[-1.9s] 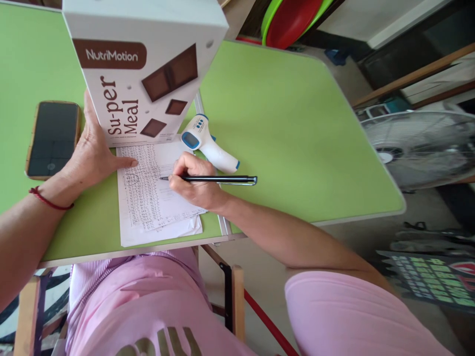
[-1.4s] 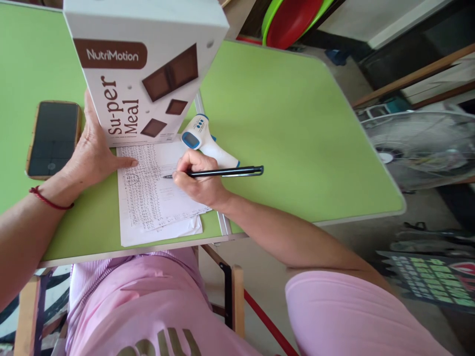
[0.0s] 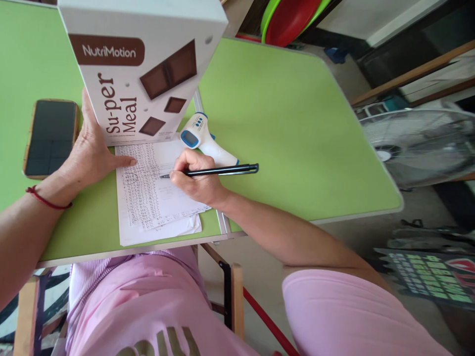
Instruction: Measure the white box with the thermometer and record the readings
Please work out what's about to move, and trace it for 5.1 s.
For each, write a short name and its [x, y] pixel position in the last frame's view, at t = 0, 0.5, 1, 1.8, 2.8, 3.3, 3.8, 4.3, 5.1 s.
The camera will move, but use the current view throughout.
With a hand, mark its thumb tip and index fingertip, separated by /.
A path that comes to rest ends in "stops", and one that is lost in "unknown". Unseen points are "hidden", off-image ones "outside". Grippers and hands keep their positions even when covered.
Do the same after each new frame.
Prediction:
white Super Meal box: [142, 72] [142, 72] [134, 72] [143, 64] [152, 68] [152, 70] [149, 69] [151, 54] [141, 69]
white and blue infrared thermometer: [207, 142] [207, 142] [207, 142] [191, 157] [182, 153] [181, 158] [234, 115] [227, 114] [203, 146]
black pen: [211, 172] [211, 186] [162, 184] stops
left hand: [135, 168]/[97, 89] [136, 164]/[100, 93] [132, 137]/[96, 74] [131, 124]/[105, 95] [135, 138]/[120, 111] [137, 141]/[124, 107] [134, 138]/[124, 108] [128, 130]/[104, 88] [126, 135]/[103, 93]
right hand: [172, 173]/[183, 177] [176, 169]/[171, 172] [188, 158]/[174, 155] [173, 178]/[175, 171] [164, 170]/[167, 169] [163, 175]/[166, 175] [202, 137]/[208, 141] [204, 131]/[215, 135] [178, 157]/[178, 146]

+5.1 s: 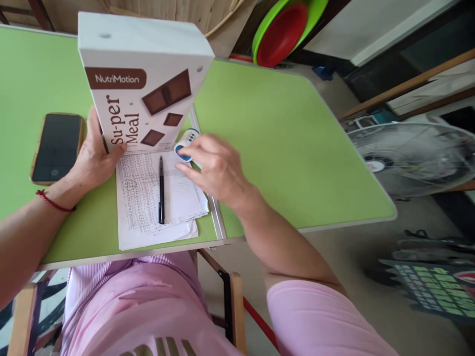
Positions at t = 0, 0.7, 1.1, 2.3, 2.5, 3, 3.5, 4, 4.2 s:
black pen: [161, 190] [216, 167] [205, 179] [201, 182] [201, 182] [202, 180] [203, 180] [204, 178] [204, 176]
left hand: [129, 145]/[109, 109] [139, 178]/[112, 115] stops
right hand: [177, 165]/[177, 155] [175, 178]/[175, 177] [161, 188]/[170, 190] [160, 188]/[169, 190] [161, 189]/[169, 191] [161, 187]/[170, 190] [164, 186]/[172, 190] stops

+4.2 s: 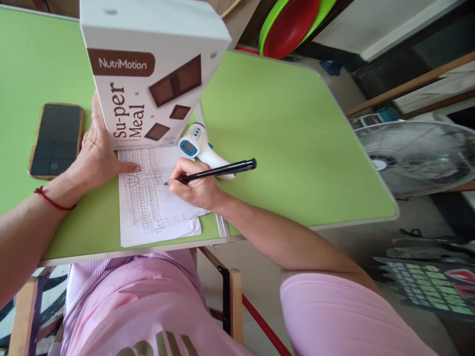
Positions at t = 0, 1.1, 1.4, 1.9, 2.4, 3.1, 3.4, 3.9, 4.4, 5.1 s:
white Super Meal box: [151, 80] [151, 80] [151, 80] [147, 81] [153, 69] [157, 71] stops
white and blue infrared thermometer: [206, 151] [206, 151] [206, 151] [204, 149] [235, 137] [186, 153] [187, 153] [185, 154] [222, 132] [222, 126]
black pen: [212, 172] [214, 170] [199, 190] [181, 190] stops
left hand: [140, 171]/[116, 100] [140, 172]/[108, 95] [139, 164]/[104, 91] [137, 141]/[107, 92] [140, 126]/[121, 109] [139, 135]/[132, 119] [141, 137]/[131, 121] [140, 138]/[134, 121] [139, 139]/[127, 114] [138, 140]/[120, 104]
right hand: [169, 182]/[179, 184] [169, 177]/[177, 181] [176, 170]/[167, 174] [187, 163]/[205, 141] [205, 159]/[196, 148] [164, 167]/[172, 171] [165, 165]/[168, 170] [161, 167]/[171, 168] [187, 151]/[194, 152] [199, 141]/[214, 141]

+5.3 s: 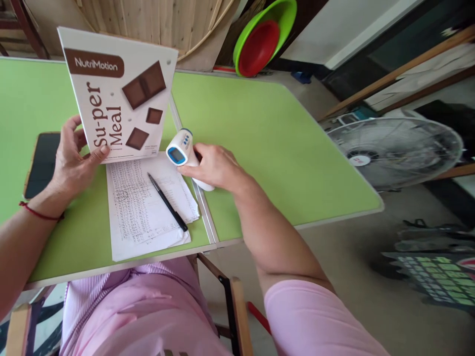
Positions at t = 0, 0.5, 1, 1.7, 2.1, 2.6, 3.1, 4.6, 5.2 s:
white Super Meal box: [121, 100] [130, 113] stops
white and blue infrared thermometer: [189, 157] [180, 171] stops
black pen: [168, 202] [168, 202] [167, 195] [191, 184] [187, 189] [192, 193] [188, 196] [191, 197] [197, 194]
left hand: [114, 152]/[92, 121] [123, 167]/[98, 126] [132, 190]/[99, 124] [130, 191]/[92, 124] [131, 191]/[101, 132] [130, 192]/[97, 123] [130, 191]/[94, 118] [132, 191]/[98, 120] [135, 196]/[102, 125]
right hand: [177, 170]/[189, 162] [163, 185]/[171, 175] [166, 185]/[154, 172] [154, 198]/[155, 197] [153, 197]/[154, 195] [155, 201]/[159, 202] [152, 202]/[157, 204] [155, 202]/[162, 204] [161, 198]/[166, 203]

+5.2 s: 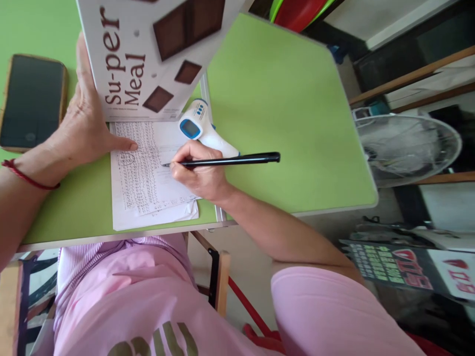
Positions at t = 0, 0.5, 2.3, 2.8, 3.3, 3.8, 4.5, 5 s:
white Super Meal box: [152, 44] [152, 44] outside outside [147, 7] [147, 10] [144, 7] [133, 7]
white and blue infrared thermometer: [208, 132] [208, 132] [200, 117] [316, 80] [178, 124] [175, 128] [175, 127] [258, 80]
black pen: [222, 161] [235, 159] [183, 180] stops
left hand: [138, 160]/[99, 49] [128, 164]/[75, 51] [134, 98]/[102, 48] [133, 80]/[114, 81] [129, 91]/[121, 74] [132, 98]/[122, 84] [134, 99]/[120, 82] [128, 100]/[118, 87]
right hand: [172, 164]/[178, 170] [172, 162]/[181, 168] [180, 133]/[200, 109] [267, 125]/[254, 124] [155, 141]/[156, 130] [149, 140]/[150, 142] [145, 144]/[149, 139] [204, 103]/[215, 106]

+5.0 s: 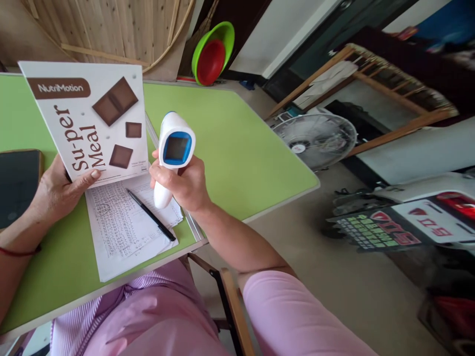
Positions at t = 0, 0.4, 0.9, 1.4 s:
white Super Meal box: [93, 122] [91, 122] [94, 122] [102, 128]
white and blue infrared thermometer: [172, 154] [176, 152] [166, 180] [165, 182]
left hand: [99, 172]/[92, 161] [100, 171]/[88, 159] [98, 173]/[73, 141] [110, 190]/[52, 144]
right hand: [146, 171]/[158, 166] [148, 167]/[161, 165] [160, 190]/[169, 182] [139, 209]/[139, 197]

